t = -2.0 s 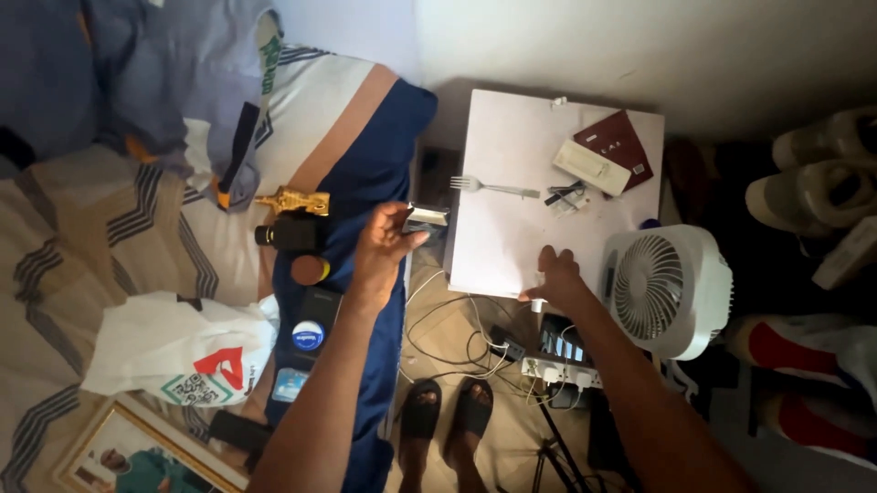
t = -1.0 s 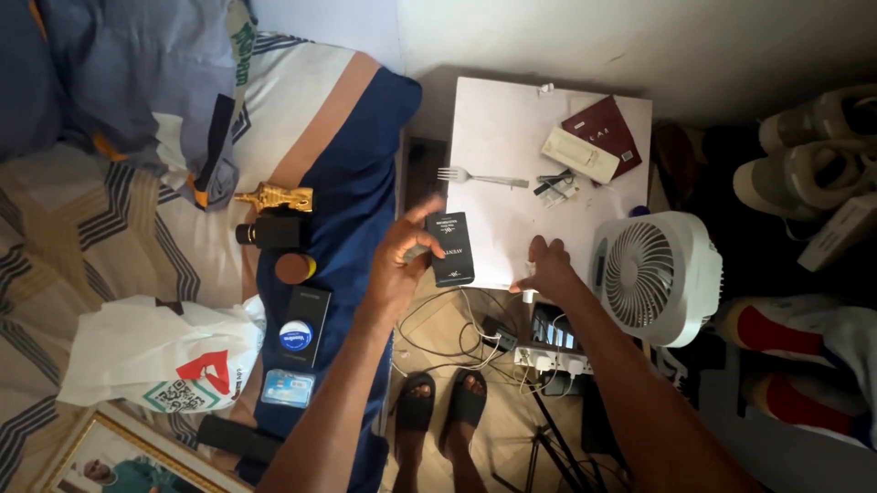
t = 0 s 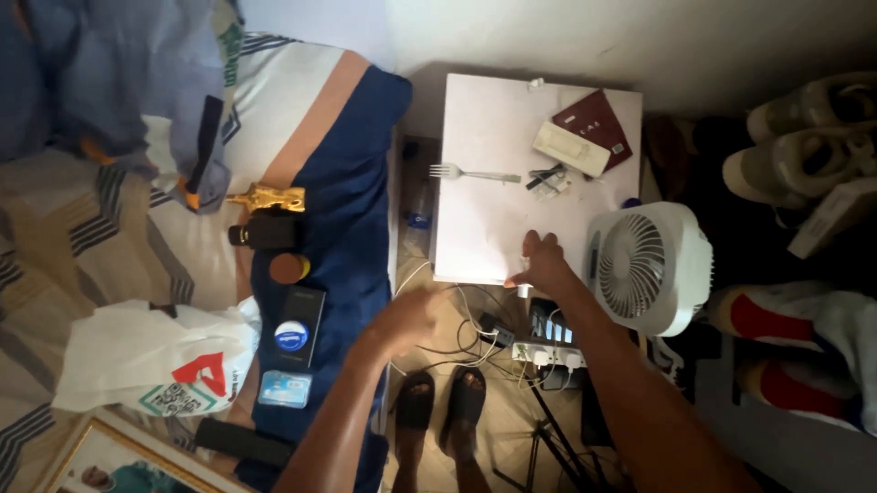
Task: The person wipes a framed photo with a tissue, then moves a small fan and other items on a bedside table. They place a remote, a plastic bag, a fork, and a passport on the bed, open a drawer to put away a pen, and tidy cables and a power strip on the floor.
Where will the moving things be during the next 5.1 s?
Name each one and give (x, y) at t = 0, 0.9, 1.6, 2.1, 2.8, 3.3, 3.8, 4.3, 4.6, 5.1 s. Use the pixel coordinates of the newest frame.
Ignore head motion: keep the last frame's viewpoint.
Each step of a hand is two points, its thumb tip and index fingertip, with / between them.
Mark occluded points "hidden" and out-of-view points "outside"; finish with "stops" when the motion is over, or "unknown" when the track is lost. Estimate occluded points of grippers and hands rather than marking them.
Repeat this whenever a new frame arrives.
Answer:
small metal tool: (543, 174) (543, 174) (543, 174) (520, 187) hidden hidden hidden hidden hidden hidden
crumpled white tissue: (523, 263) (518, 265) hidden hidden (519, 273) (519, 294) (653, 344) (747, 332) (743, 297) (588, 237)
white remote control: (571, 149) (571, 149) (571, 149) (571, 149) (571, 149) (571, 149) (571, 149) (571, 149) (571, 149) (560, 178)
left hand: (442, 326)/(443, 295) (419, 214)/(421, 222) (522, 199)/(528, 176) (500, 197)/(497, 197) (232, 206)/(222, 207) (270, 266)/(261, 249) (491, 372)/(500, 344) (472, 353)/(474, 326) (515, 265)/(525, 229) (536, 193)/(536, 169)
right hand: (509, 287)/(528, 255) (506, 287)/(524, 256) (508, 293)/(528, 256) (502, 294)/(522, 260) (510, 291)/(521, 264) (521, 290)/(525, 281) (659, 345)/(656, 339) (726, 338)/(758, 312) (723, 301)/(732, 280) (584, 243)/(592, 215)

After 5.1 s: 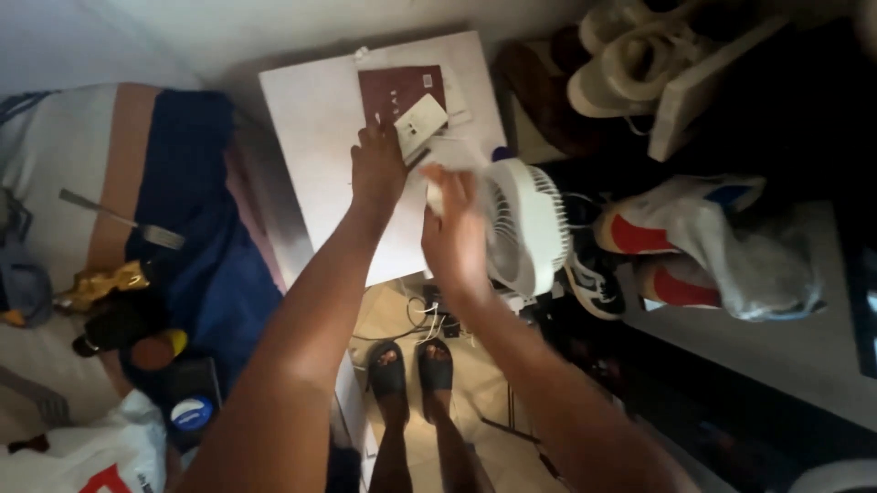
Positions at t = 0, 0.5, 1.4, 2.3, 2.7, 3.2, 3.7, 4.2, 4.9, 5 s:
crumpled white tissue: (434, 197) (428, 206) (416, 223) (427, 280) (315, 350) (172, 363) (15, 336) (77, 396) (405, 279) (420, 279)
white remote control: (417, 126) (393, 144) (311, 188) (311, 284) (62, 407) outside outside outside (4, 369) (4, 369)
maroon passport booklet with papers: (401, 99) (404, 93) (371, 188) (379, 307) (156, 346) (50, 387) (8, 353) (51, 370) stops
left hand: (399, 152)/(390, 125) (395, 183)/(351, 145) (367, 190)/(342, 186) (359, 304)/(341, 285) (131, 368)/(90, 363) outside outside outside (317, 274)/(302, 261) (372, 250)/(349, 236)
right hand: (434, 205)/(427, 172) (412, 90)/(482, 73) (383, 202)/(397, 209) (400, 269)/(403, 260) (285, 324)/(277, 318) (115, 353)/(134, 330) outside (37, 409)/(36, 377) (404, 287)/(396, 252) (415, 288)/(404, 266)

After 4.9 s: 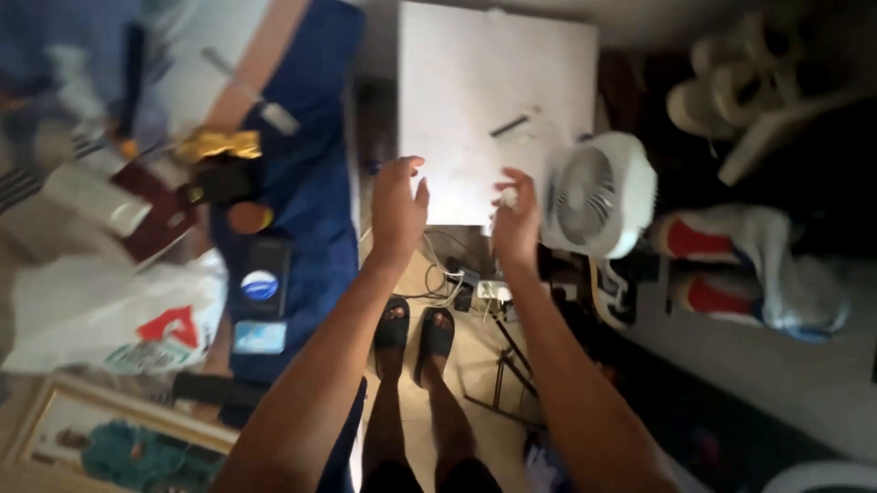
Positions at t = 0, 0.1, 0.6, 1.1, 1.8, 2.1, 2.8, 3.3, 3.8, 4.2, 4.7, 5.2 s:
crumpled white tissue: (507, 199) (515, 204) (479, 185) (448, 169) (320, 159) (323, 190) (338, 204) (493, 171) (514, 168) (528, 166) (522, 170) (479, 258)
card with black stripe: (513, 129) (513, 129) (515, 121) (432, 149) (195, 105) stops
small clear plastic bag: hidden hidden (454, 225) (351, 261) (227, 268) (266, 205) (202, 170) hidden hidden hidden hidden hidden
left hand: (426, 181)/(422, 164) (466, 178)/(449, 161) (465, 229)/(451, 225) (368, 275)/(362, 278) (237, 283)/(240, 284) (256, 217)/(266, 211) (199, 201)/(197, 190) (368, 220)/(359, 204) (428, 284)/(429, 274) (443, 219)/(442, 213) (444, 251)/(446, 242) (464, 246)/(456, 245)
right hand: (503, 206)/(508, 173) (508, 212)/(504, 190) (508, 119)/(546, 139) (438, 172)/(440, 172) (290, 160)/(301, 137) (309, 183)/(326, 153) (327, 207)/(321, 190) (488, 164)/(484, 163) (525, 165)/(546, 136) (517, 162)/(526, 155) (513, 164)/(513, 166) (464, 259)/(465, 254)

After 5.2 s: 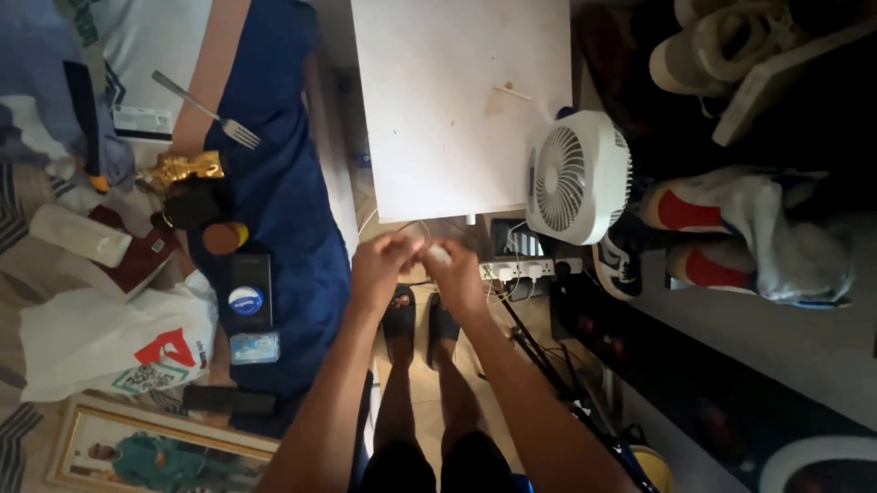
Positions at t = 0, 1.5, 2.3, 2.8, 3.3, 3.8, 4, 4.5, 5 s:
crumpled white tissue: (437, 255) (501, 297) (495, 269) (490, 251) (489, 240) (495, 195) (520, 106) (509, 99) (465, 210)
white drawer: (452, 219) (489, 270) (501, 258) (492, 252) (473, 224) (458, 216) stops
left hand: (423, 242)/(417, 239) (449, 243)/(446, 248) (444, 262)/(445, 258) (455, 277)/(450, 257) (443, 248)/(428, 244) (436, 243)/(424, 211) (448, 260)/(433, 226) (419, 290)/(413, 276) (457, 174)/(448, 176)
right hand: (421, 257)/(420, 252) (498, 286)/(492, 290) (500, 277)/(504, 281) (492, 258)/(481, 240) (493, 251)/(484, 228) (490, 184)/(485, 178) (515, 116)/(518, 111) (506, 95)/(505, 97) (452, 201)/(454, 194)

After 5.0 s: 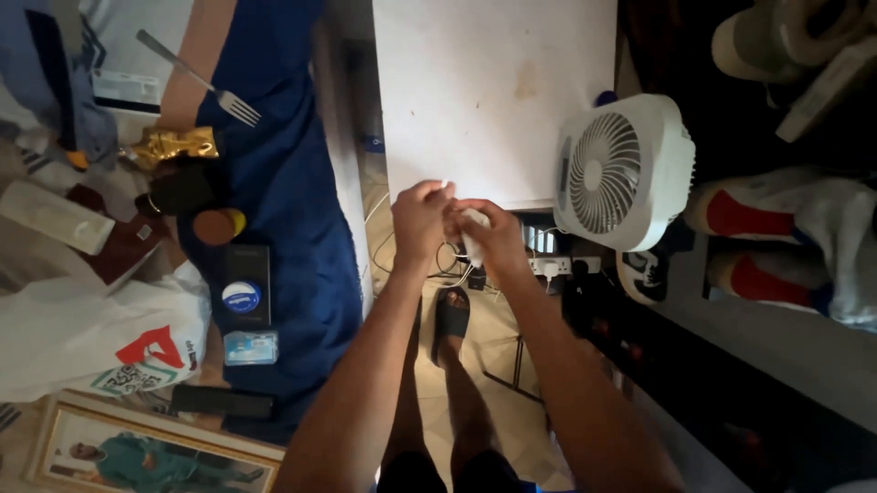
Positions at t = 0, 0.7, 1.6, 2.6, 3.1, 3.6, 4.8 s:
crumpled white tissue: (473, 230) (514, 155) (501, 160) (504, 339) (475, 352) (453, 380) hidden
left hand: (466, 189)/(455, 190) (462, 95)/(463, 105) (468, 154)/(470, 160) (372, 342)/(373, 335) (393, 358)/(393, 360) (400, 400)/(393, 385) (381, 392)/(378, 365)
right hand: (459, 220)/(462, 212) (500, 153)/(497, 145) (492, 162)/(484, 149) (500, 340)/(493, 329) (468, 352)/(462, 337) (442, 375)/(439, 364) (447, 386)/(444, 373)

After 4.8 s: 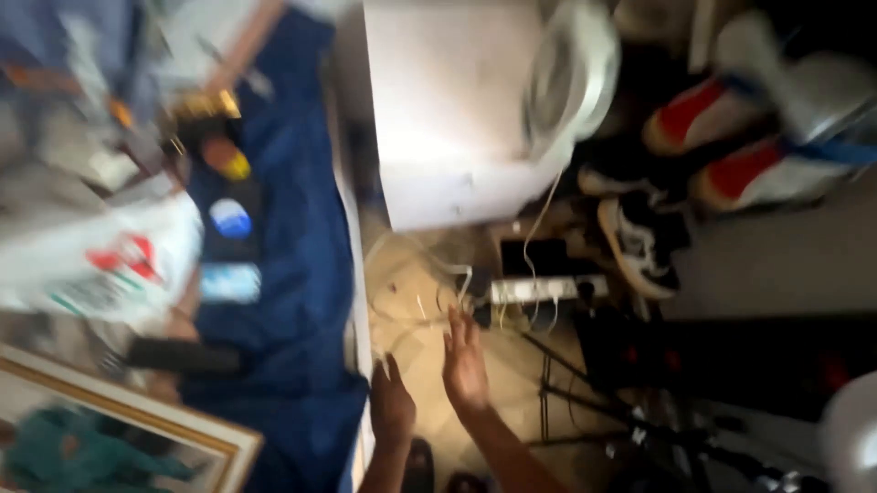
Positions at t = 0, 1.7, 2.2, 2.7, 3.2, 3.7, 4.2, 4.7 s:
left hand: (395, 395)/(392, 359) (426, 395)/(419, 391) (479, 463)/(471, 453) outside outside outside outside outside
right hand: (479, 339)/(475, 317) (472, 338)/(473, 310) (583, 482)/(565, 409) outside outside outside outside (387, 252)/(385, 268)

